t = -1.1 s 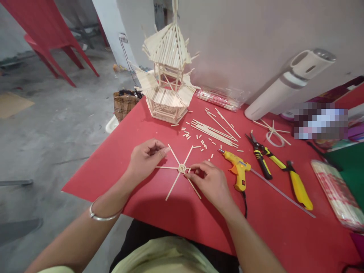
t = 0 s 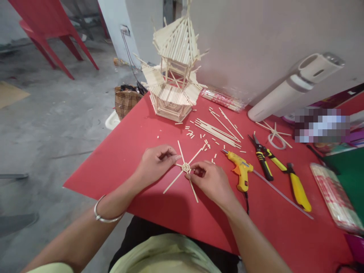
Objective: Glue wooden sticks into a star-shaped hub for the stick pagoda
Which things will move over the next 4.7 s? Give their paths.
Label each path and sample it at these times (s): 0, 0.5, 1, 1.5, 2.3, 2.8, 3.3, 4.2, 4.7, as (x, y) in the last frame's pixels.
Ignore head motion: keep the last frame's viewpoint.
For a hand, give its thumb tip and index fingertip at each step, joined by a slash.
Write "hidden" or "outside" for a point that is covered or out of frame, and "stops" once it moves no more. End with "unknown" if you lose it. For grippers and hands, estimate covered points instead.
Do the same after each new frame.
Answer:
left hand: (179, 156)/(175, 160) (179, 157)/(175, 160) (178, 157)/(174, 160) (169, 160)/(172, 164) (170, 168)/(168, 173) stops
right hand: (189, 174)/(191, 173) (188, 175)/(194, 173) (187, 175)/(191, 177) (191, 173)/(193, 182) (196, 170)/(202, 181) (194, 169)/(199, 176) unknown

